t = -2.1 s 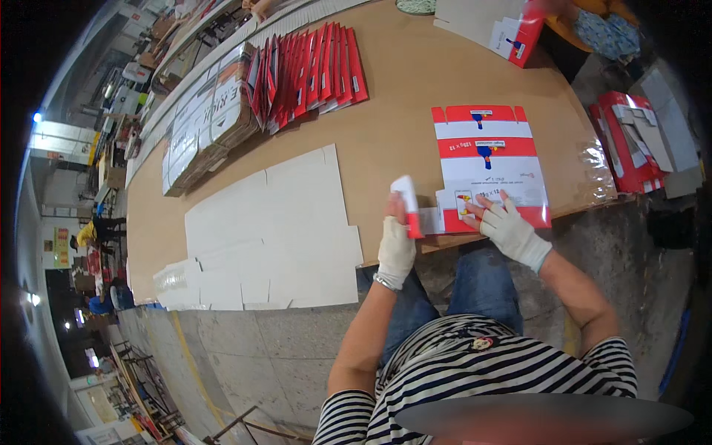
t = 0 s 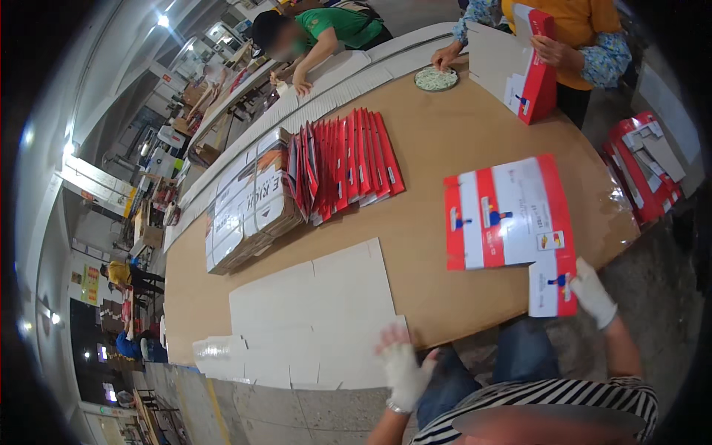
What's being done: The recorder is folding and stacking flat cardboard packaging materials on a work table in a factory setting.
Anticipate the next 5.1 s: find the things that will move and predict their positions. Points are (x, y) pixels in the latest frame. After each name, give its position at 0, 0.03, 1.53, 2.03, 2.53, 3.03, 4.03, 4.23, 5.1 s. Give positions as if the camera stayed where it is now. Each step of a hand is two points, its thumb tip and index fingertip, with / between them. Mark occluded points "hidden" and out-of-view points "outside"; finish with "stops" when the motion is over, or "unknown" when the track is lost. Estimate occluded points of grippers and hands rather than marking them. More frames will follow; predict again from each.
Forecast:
red and white flat carton: (516, 222) (512, 221) (402, 151) stops
red and white flat carton: (343, 320) (343, 320) (453, 303) (510, 267) (500, 257) (538, 267) (491, 252) (513, 231) (513, 253)
left hand: (444, 356)/(418, 330) (424, 357)/(394, 334) (482, 369)/(480, 352) (440, 335)/(446, 322) (482, 317)/(482, 303) (523, 327)/(522, 288) (427, 338)/(434, 327) (433, 314)/(431, 302) (416, 324)/(373, 313)
right hand: (568, 282)/(562, 272) (572, 269)/(565, 264) (501, 336)/(494, 335) (570, 302)/(565, 299) (556, 288)/(570, 258) (521, 328)/(519, 316) (550, 270)/(537, 252) (554, 275)/(545, 250) (506, 324)/(496, 301)

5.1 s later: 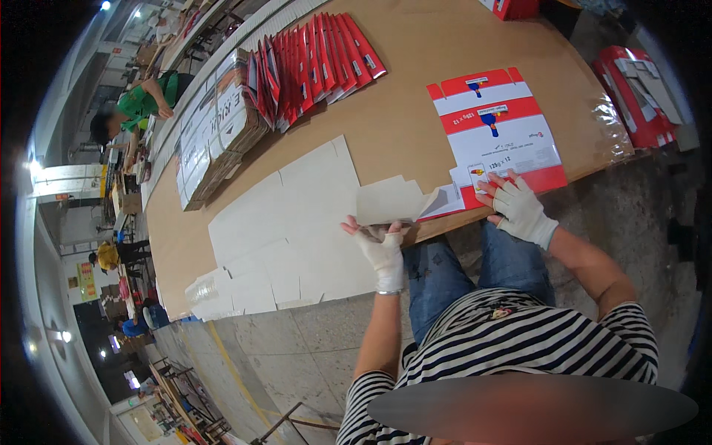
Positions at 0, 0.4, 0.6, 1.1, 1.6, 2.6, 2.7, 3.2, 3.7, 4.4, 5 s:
red and white flat carton: (496, 145) (501, 148) (505, 145) (502, 140) (502, 141) (504, 142) (503, 143) (500, 122) (385, 42) stops
red and white flat carton: (314, 220) (314, 220) (314, 220) (314, 220) (314, 220) (314, 220) (314, 220) (314, 220) (321, 214) (492, 176) (499, 161)
left hand: (398, 220)/(351, 212) (413, 195)/(398, 182) (446, 213)/(444, 179) (457, 210)/(447, 178) (461, 209)/(442, 175) (460, 179)/(430, 148) (455, 164)/(423, 134) (440, 250)/(412, 213) (382, 287)/(370, 269) (415, 246)/(410, 226) (482, 210)/(476, 199)
right hand: (494, 219)/(482, 195) (501, 212)/(483, 193) (503, 201)/(483, 188) (499, 207)/(483, 196) unknown

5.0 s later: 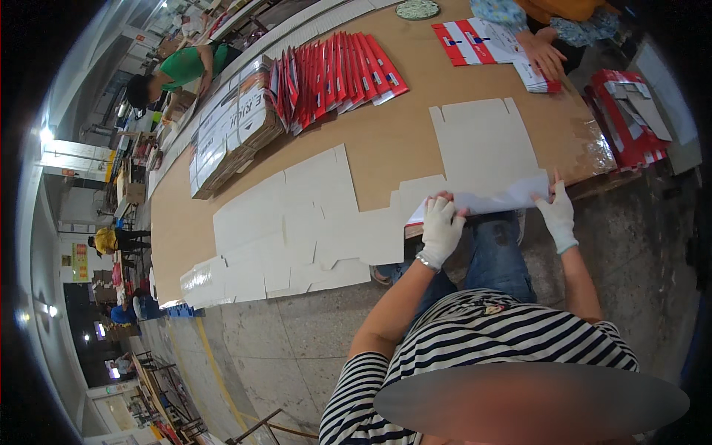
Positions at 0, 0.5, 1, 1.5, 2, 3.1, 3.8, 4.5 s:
red and white flat carton: (481, 169) (511, 176) (445, 164) (470, 147) (469, 161) (481, 158) stops
left hand: (467, 218)/(462, 207) (499, 231)/(496, 194) (469, 261)/(460, 218) (399, 232)/(399, 221) (410, 268)/(399, 218) (431, 226)/(432, 194) (434, 221)/(429, 192) (443, 199)/(423, 169)
right hand: (534, 197)/(556, 170) (501, 217)/(496, 215) (502, 196)/(495, 174) (521, 189)/(510, 165) (475, 232)/(462, 209) (480, 213)/(463, 202) (476, 220)/(463, 208) (480, 220)/(467, 210)

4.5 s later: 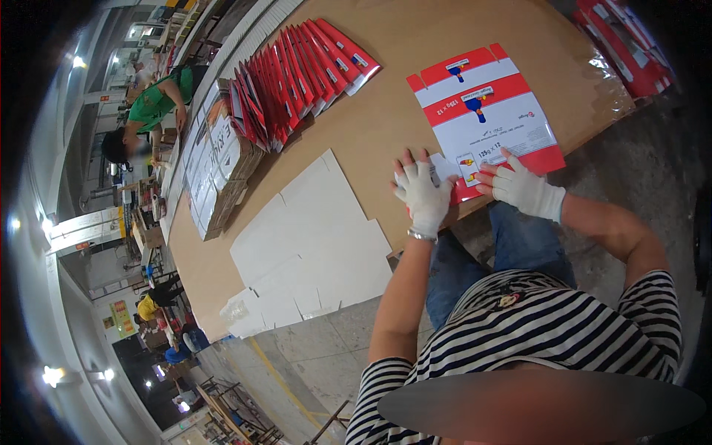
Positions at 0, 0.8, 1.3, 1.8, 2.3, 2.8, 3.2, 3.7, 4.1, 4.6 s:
red and white flat carton: (485, 129) (433, 43) (334, 52) hidden hidden hidden hidden hidden hidden hidden
red and white flat carton: (323, 239) (323, 239) (342, 222) (480, 171) (504, 148) (515, 135) (508, 121) (471, 146) stops
left hand: (452, 180)/(422, 153) (405, 278)/(367, 259) (406, 275)/(396, 261) (419, 248)/(412, 225) (483, 217)/(482, 201) (522, 204)/(507, 159) (524, 223)/(506, 174) (418, 238)/(420, 225) (431, 216)/(413, 189) (393, 245)/(339, 234)
right hand: (498, 194)/(481, 186) (503, 45)/(490, 34) (414, 224)/(379, 207) (567, 167)/(559, 167) (568, 176)/(578, 134) (529, 205)/(522, 196) (531, 175)/(530, 152) (536, 157)/(521, 135) (524, 181)/(500, 157) (497, 211)/(476, 187)

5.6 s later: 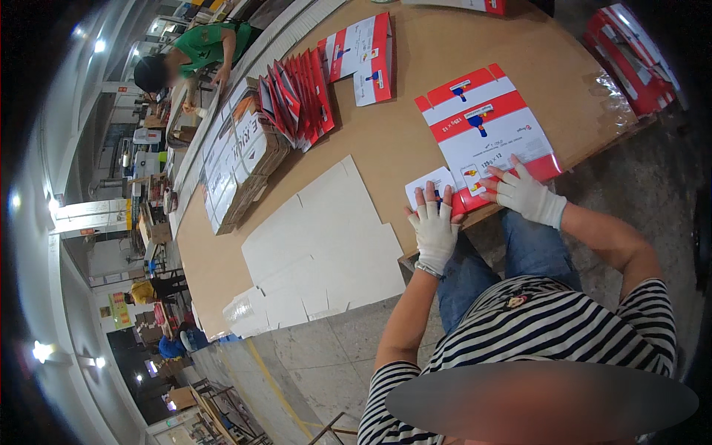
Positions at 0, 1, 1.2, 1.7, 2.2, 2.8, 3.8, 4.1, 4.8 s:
red and white flat carton: (487, 145) (509, 148) (492, 120) (368, 56) (358, 60) stops
red and white flat carton: (336, 241) (336, 241) (336, 241) (336, 241) (403, 212) (505, 165) (567, 129) (477, 145) (482, 137)
left hand: (461, 216)/(446, 186) (503, 208)/(481, 188) (474, 242)/(440, 212) (404, 280)/(386, 265) (469, 268)/(444, 242) (455, 218)/(445, 206) (527, 227)/(511, 182) (512, 253)/(496, 202) (437, 214)/(430, 196)
right hand: (502, 201)/(484, 193) (536, 231)/(533, 219) (554, 177)/(554, 168) (403, 64)/(402, 55) (460, 233)/(460, 232) (573, 194)/(569, 176) (560, 178)/(558, 167) (537, 171)/(524, 152) (543, 180)/(524, 157)

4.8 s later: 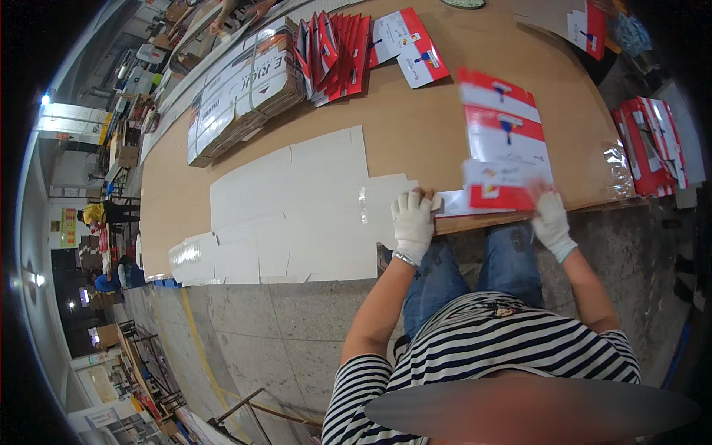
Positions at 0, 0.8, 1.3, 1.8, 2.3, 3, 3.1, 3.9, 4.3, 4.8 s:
red and white flat carton: (503, 154) (500, 165) (502, 162) (501, 164) (505, 164) (528, 90) (485, 41) (425, 56) stops
red and white flat carton: (323, 202) (323, 202) (323, 202) (323, 202) (323, 202) (323, 202) (323, 202) (450, 187) (509, 181) (505, 169)
left hand: (429, 211)/(429, 191) (403, 200)/(376, 191) (449, 222)/(446, 186) (451, 219)/(449, 188) (462, 196)/(449, 165) (403, 253)/(373, 219) (383, 276)/(351, 247) (449, 281)/(435, 227) (437, 219)/(435, 211) (491, 210)/(491, 193)
right hand: (537, 213)/(529, 186) (491, 231)/(482, 206) (493, 218)/(478, 202) (490, 222)/(476, 209) (496, 220)/(482, 209) (582, 124)/(579, 108) (520, 69)/(514, 61) (502, 224)/(497, 225) (565, 222)/(560, 215) (552, 209)/(571, 187)

